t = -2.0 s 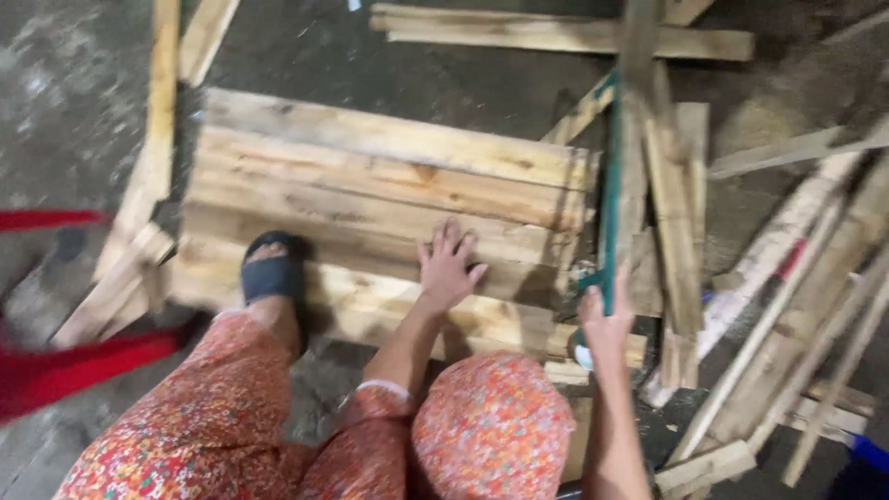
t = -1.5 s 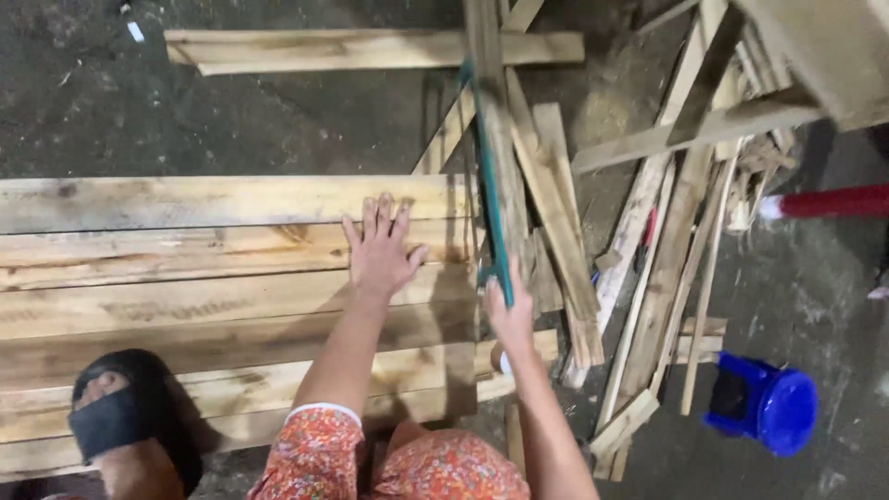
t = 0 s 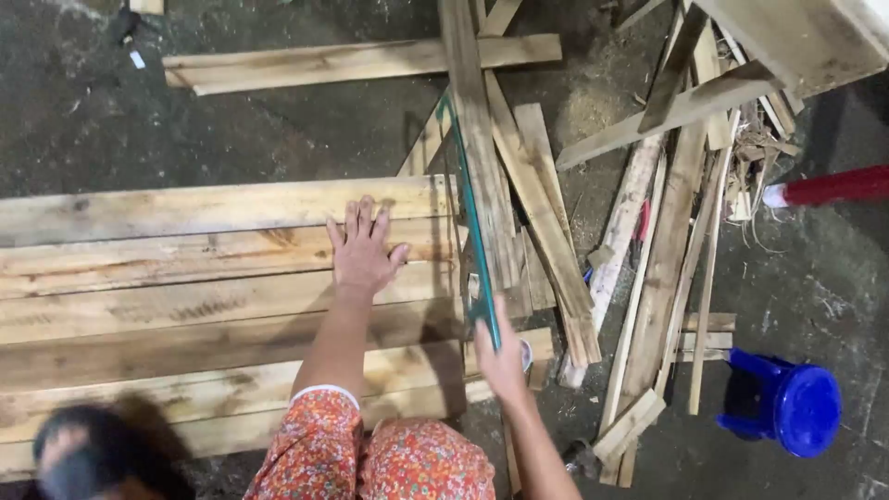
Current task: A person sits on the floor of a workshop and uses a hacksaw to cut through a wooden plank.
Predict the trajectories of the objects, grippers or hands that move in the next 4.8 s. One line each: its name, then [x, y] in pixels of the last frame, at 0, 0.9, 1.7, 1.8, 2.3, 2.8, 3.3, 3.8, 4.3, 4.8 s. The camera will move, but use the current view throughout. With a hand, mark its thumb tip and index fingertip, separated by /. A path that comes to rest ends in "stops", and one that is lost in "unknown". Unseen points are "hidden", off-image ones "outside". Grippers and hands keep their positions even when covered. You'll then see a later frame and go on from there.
teal hacksaw: [471, 225] [479, 250] [457, 196] [463, 216] [472, 244] [476, 266] [473, 269] [474, 261] [468, 209] [460, 204]
right hand: [476, 318]/[491, 288] [493, 356]/[504, 322] [458, 302]/[473, 274] [467, 317]/[482, 288] [482, 356]/[495, 323] [486, 372]/[497, 342] [482, 380]/[498, 348] [482, 364]/[495, 332] [474, 311]/[487, 280] [472, 289]/[486, 258]

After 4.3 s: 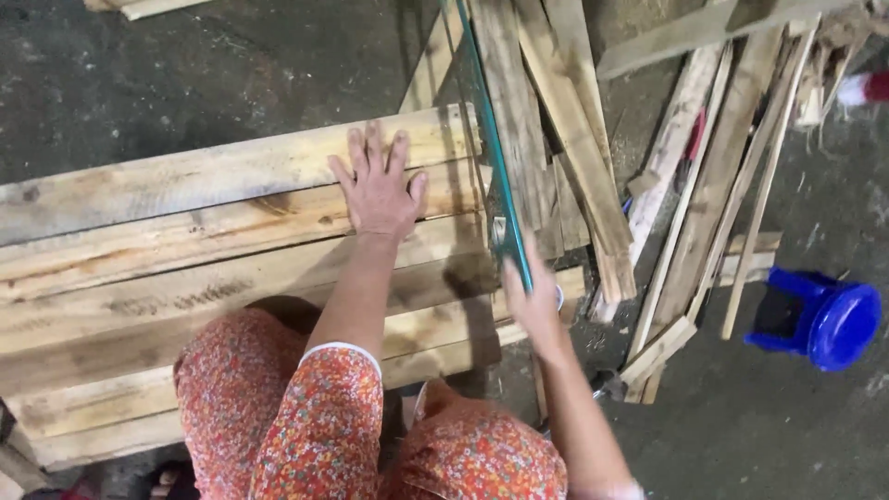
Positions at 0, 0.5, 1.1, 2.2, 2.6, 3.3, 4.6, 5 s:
teal hacksaw: [492, 139] [481, 131] [493, 143] [504, 201] [503, 200] [500, 128] [495, 129] [507, 126]
right hand: [499, 266]/[515, 229] [496, 240]/[514, 202] [505, 258]/[520, 220] [514, 318]/[532, 284] [512, 323]/[531, 288] [517, 242]/[535, 207] [510, 252]/[527, 209] [522, 255]/[542, 213]

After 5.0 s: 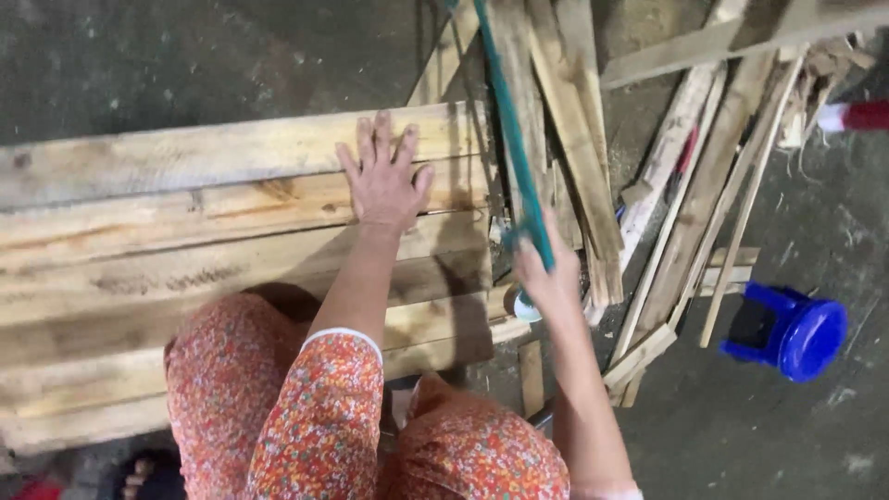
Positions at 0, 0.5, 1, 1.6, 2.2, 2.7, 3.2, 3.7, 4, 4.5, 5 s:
teal hacksaw: [508, 125] [545, 152] [536, 171] [518, 175] [521, 136] [523, 130] [523, 136] [522, 139] [520, 190] [518, 181] [509, 175]
right hand: [520, 251]/[539, 210] [553, 284]/[569, 242] [547, 296]/[561, 258] [528, 289]/[539, 250] [537, 262]/[560, 222] [534, 252]/[553, 214] [531, 258]/[554, 221] [527, 269]/[541, 227] [524, 309]/[544, 265] [522, 303]/[541, 265] [513, 289]/[538, 253]

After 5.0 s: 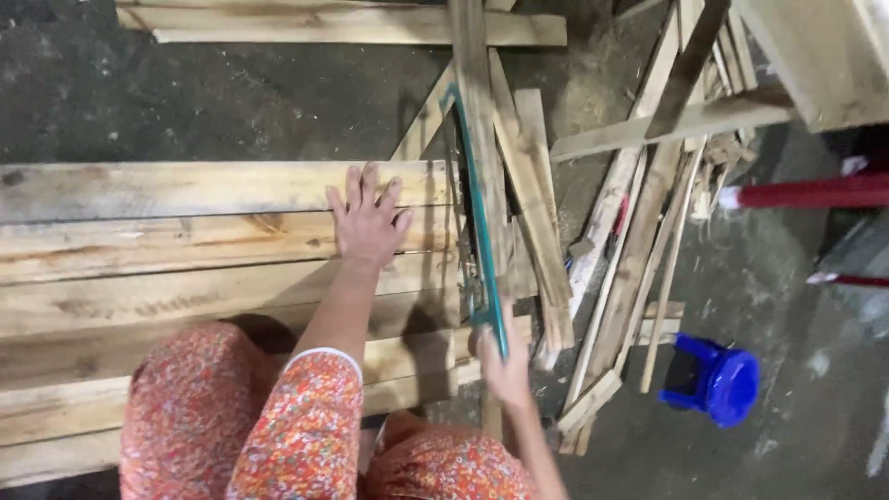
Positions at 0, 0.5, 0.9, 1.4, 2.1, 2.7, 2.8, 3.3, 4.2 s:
teal hacksaw: [478, 222] [469, 195] [488, 216] [462, 235] [452, 161] [465, 217] [456, 239] [454, 254] [449, 194]
left hand: [411, 211]/[397, 181] [406, 208]/[392, 179] [406, 206]/[391, 178] [394, 218]/[376, 179] [393, 214]/[375, 174] [384, 211]/[372, 170] stops
right hand: [481, 322]/[503, 289] [478, 309]/[496, 275] [501, 321]/[518, 287] [467, 345]/[486, 313] [451, 262]/[465, 228] [464, 306]/[469, 278] [458, 338]/[464, 308] [454, 348]/[463, 318] [448, 302]/[455, 270]

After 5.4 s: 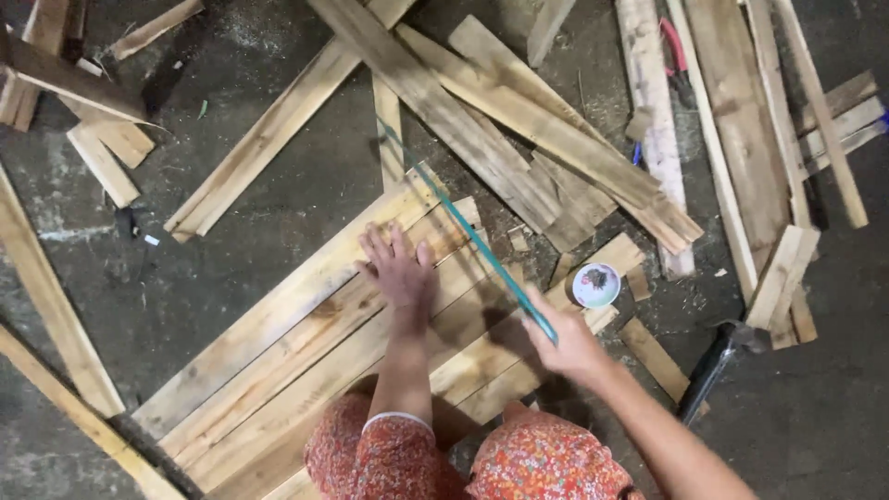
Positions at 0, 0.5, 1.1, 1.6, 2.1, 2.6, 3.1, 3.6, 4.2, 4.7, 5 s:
teal hacksaw: [471, 233] [465, 230] [438, 198] [450, 218] [460, 227] [457, 226] [464, 238] [466, 235] [452, 210] [459, 226] [425, 185]
right hand: [519, 309]/[514, 270] [518, 312]/[512, 273] [493, 292]/[487, 253] [498, 290]/[490, 253] [511, 302]/[503, 270] [514, 308]/[508, 272] [524, 329]/[519, 294] [524, 326]/[521, 291] [505, 289]/[499, 253] [518, 312]/[512, 275] [489, 282]/[485, 245]

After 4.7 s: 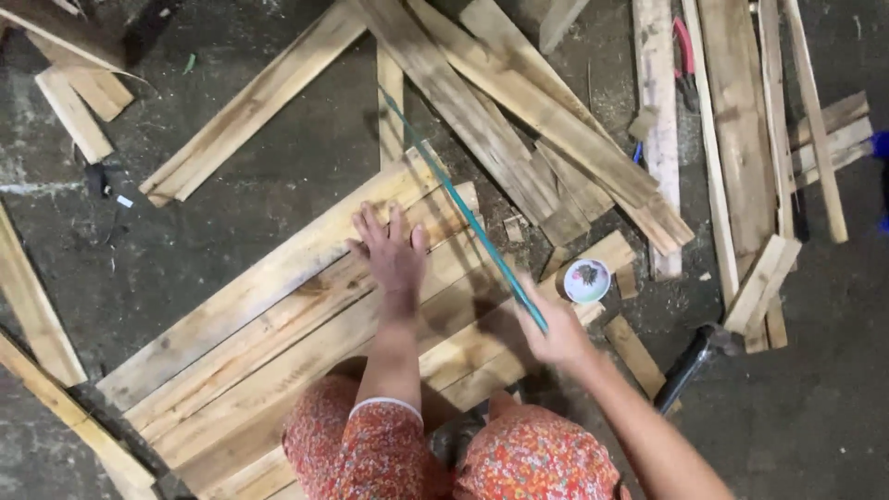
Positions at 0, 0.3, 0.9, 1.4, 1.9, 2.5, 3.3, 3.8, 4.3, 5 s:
teal hacksaw: [464, 208] [433, 162] [471, 214] [459, 207] [467, 221] [495, 155] [473, 216] [492, 198] [471, 194] [483, 132]
left hand: [417, 221]/[394, 196] [418, 220]/[395, 195] [419, 220]/[394, 197] [415, 220]/[389, 199] [421, 224]/[397, 202] [418, 230]/[394, 209] outside unknown
right hand: [517, 300]/[514, 263] [491, 268]/[489, 230] [519, 307]/[513, 270] [513, 300]/[510, 266] [514, 315]/[514, 277] [536, 269]/[541, 233] [546, 285]/[539, 285] [555, 290]/[547, 283] [548, 300]/[541, 291] [555, 236]/[557, 256]

